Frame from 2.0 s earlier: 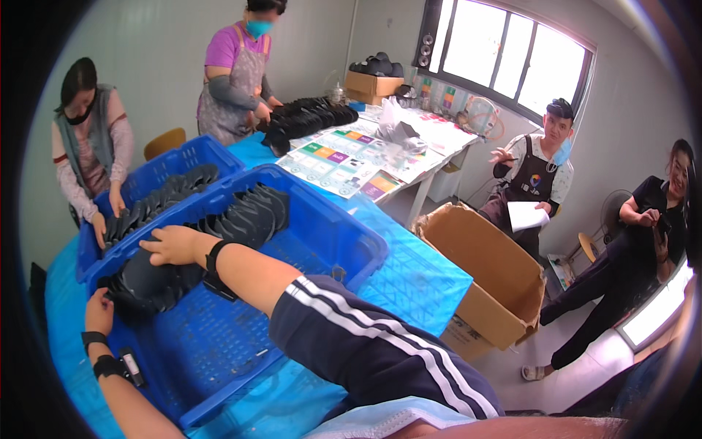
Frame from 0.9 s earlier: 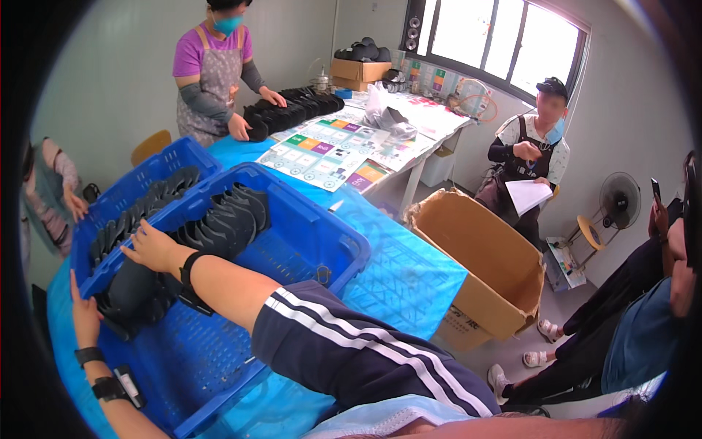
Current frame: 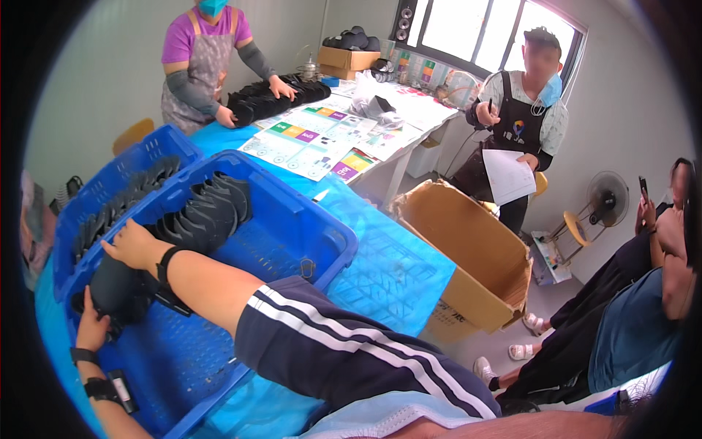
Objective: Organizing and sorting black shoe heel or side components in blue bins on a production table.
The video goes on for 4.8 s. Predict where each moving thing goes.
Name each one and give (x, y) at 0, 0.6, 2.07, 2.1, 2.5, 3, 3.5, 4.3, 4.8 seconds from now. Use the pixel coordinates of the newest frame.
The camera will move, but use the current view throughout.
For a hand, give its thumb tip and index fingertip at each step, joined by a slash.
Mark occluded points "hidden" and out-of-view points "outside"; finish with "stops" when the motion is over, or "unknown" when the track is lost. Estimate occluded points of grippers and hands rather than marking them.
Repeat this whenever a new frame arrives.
left hand: (101, 319)/(84, 283) (100, 316)/(83, 283) (92, 306)/(81, 279) (92, 305)/(80, 278) (89, 300)/(79, 273) (70, 287)/(67, 275) (42, 283)/(48, 269) (68, 280)/(67, 273) (73, 281)/(71, 274)
right hand: (118, 254)/(104, 241) (117, 252)/(105, 241) (117, 247)/(105, 236) (116, 246)/(104, 235) (119, 249)/(107, 233) (97, 247)/(99, 247) (63, 230)/(64, 224) (67, 208)/(67, 175) (74, 251)/(66, 228)

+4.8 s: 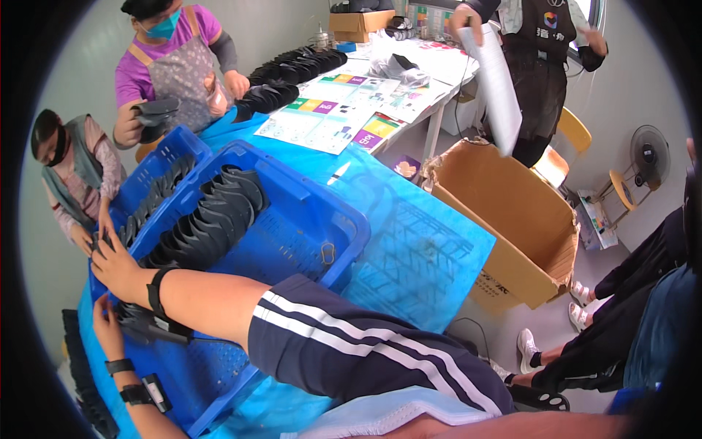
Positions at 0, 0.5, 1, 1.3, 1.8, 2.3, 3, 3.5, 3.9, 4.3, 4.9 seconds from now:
small stack of black heel pieces: (157, 113) (157, 113) (157, 113) (157, 113) (157, 113) (157, 113) (157, 113) (157, 113) (157, 113) (157, 113) (114, 260)
long row of black heel pieces: (192, 244) (192, 244) (196, 236) (193, 242) (192, 245) (190, 245) (183, 260) (182, 257) (186, 256) (180, 261) (180, 261)
left hand: (107, 298)/(105, 291) (76, 330)/(80, 325) (148, 340)/(140, 322) (138, 339)/(130, 324) (137, 336)/(130, 322) (138, 340)/(129, 323) (147, 337)/(132, 318) (146, 338)/(135, 323) (148, 336)/(138, 321) (142, 360)/(131, 346) (147, 335)/(138, 321)
right hand: (102, 273)/(92, 254) (122, 210)/(128, 199) (173, 278)/(163, 263) (172, 279)/(166, 270) (171, 278)/(164, 267) (173, 277)/(168, 270) (170, 265)/(170, 262) (172, 265)/(171, 263) (175, 265)/(173, 261) (182, 349)/(183, 346) (154, 259)/(138, 215)

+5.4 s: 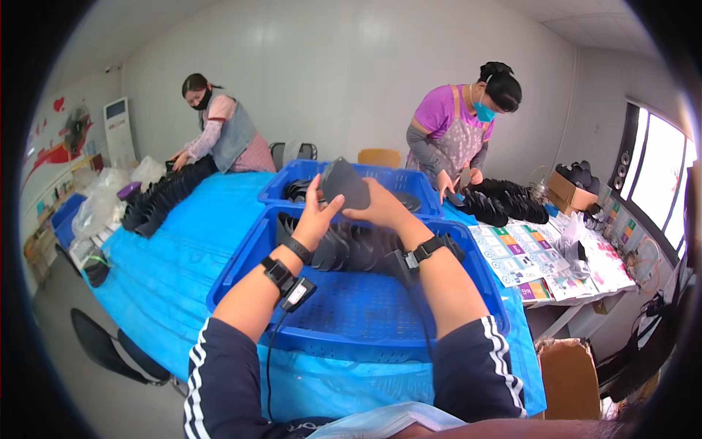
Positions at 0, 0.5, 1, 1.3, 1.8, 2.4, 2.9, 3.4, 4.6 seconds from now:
small stack of black heel pieces: (343, 185) (428, 276) (443, 281) (441, 284) (445, 280) (448, 280) (442, 281) stops
left hand: (341, 196)/(317, 175) (435, 279)/(437, 253) (446, 282)/(443, 258) (431, 282)/(440, 268) (438, 294)/(442, 253) (438, 295)/(435, 250) (398, 269)/(394, 251) (320, 281)/(327, 257) (276, 321)/(274, 308)
right hand: (349, 207)/(367, 174) (475, 308)/(495, 283) (478, 315)/(490, 298) (482, 313)/(492, 297) (483, 311)/(492, 297) (483, 312)/(490, 298) (485, 314)/(492, 297) (489, 313)/(496, 298) (502, 309)/(502, 293)

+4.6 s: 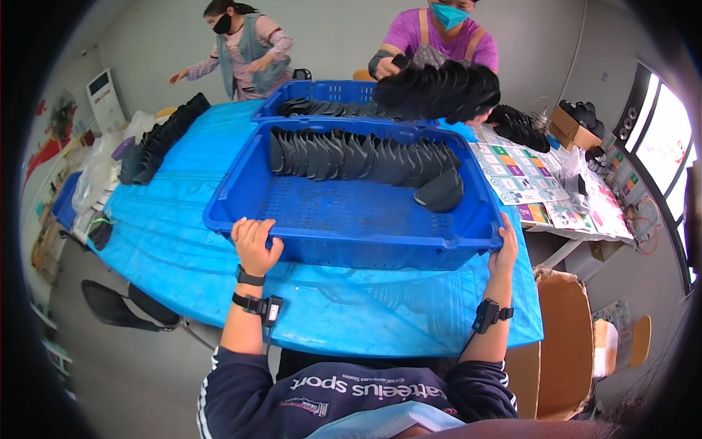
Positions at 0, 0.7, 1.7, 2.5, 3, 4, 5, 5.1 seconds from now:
left hand: (274, 233)/(272, 219) (272, 234)/(270, 220) (296, 312)/(297, 295) (190, 378)/(187, 379) (286, 353)/(282, 352) (274, 379)/(271, 379) (267, 385)/(265, 385) (267, 385)/(265, 385)
right hand: (501, 227)/(502, 210) (463, 252)/(473, 229) (456, 317)/(473, 299) (449, 392)/(448, 392) (441, 394)/(439, 394) (449, 397)/(447, 397) (444, 398)/(442, 399) (444, 398)/(442, 399)

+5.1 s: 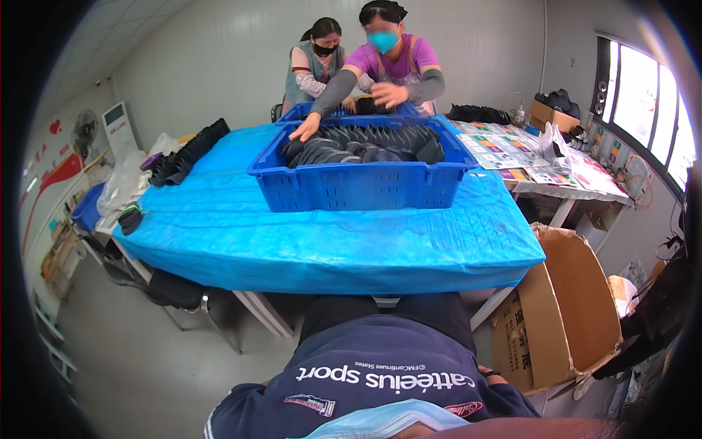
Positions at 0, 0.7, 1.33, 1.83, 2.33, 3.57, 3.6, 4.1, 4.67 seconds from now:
blue plastic bin: (362, 167) (362, 167) (362, 167) (362, 167) (358, 176) (201, 185) stops
left hand: (287, 372)/(284, 374) (285, 369)/(283, 370) (285, 370)/(282, 371) (192, 251)/(184, 245) (261, 170)/(261, 172) (161, 208)/(164, 207) (167, 212)/(171, 209) (160, 189)/(170, 197) (184, 194)/(172, 201)
right hand: (470, 368)/(468, 370) (469, 373)/(468, 375) (467, 371)/(467, 373) (504, 251)/(495, 251) (478, 163)/(479, 163) (277, 217)/(271, 222) (290, 221)/(283, 225) (421, 258)/(415, 251) (421, 241)/(415, 236)

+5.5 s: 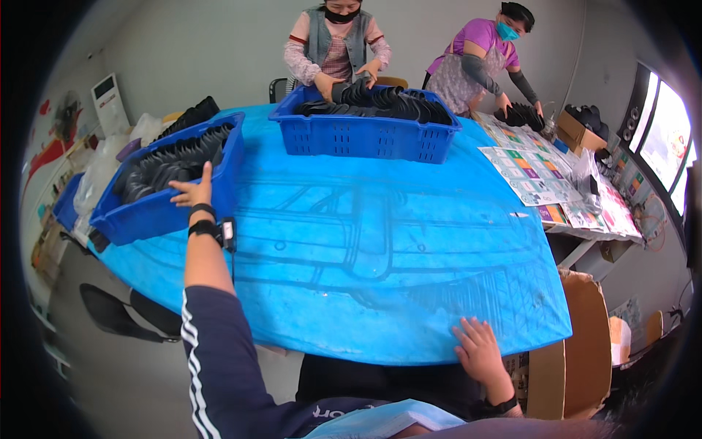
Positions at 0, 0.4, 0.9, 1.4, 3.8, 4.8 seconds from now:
blue plastic bin: (173, 184) (173, 176) (184, 174) hidden hidden hidden
left hand: (207, 161)/(169, 181) (200, 164)/(194, 164) (203, 167)/(201, 171) (274, 197)/(273, 186) (310, 399)/(318, 398) (360, 417)/(367, 426)
right hand: (461, 343)/(460, 326) (456, 343)/(456, 324) (450, 342)/(450, 322) (437, 337)/(439, 315) (449, 340)/(451, 318) (539, 350)/(558, 344)

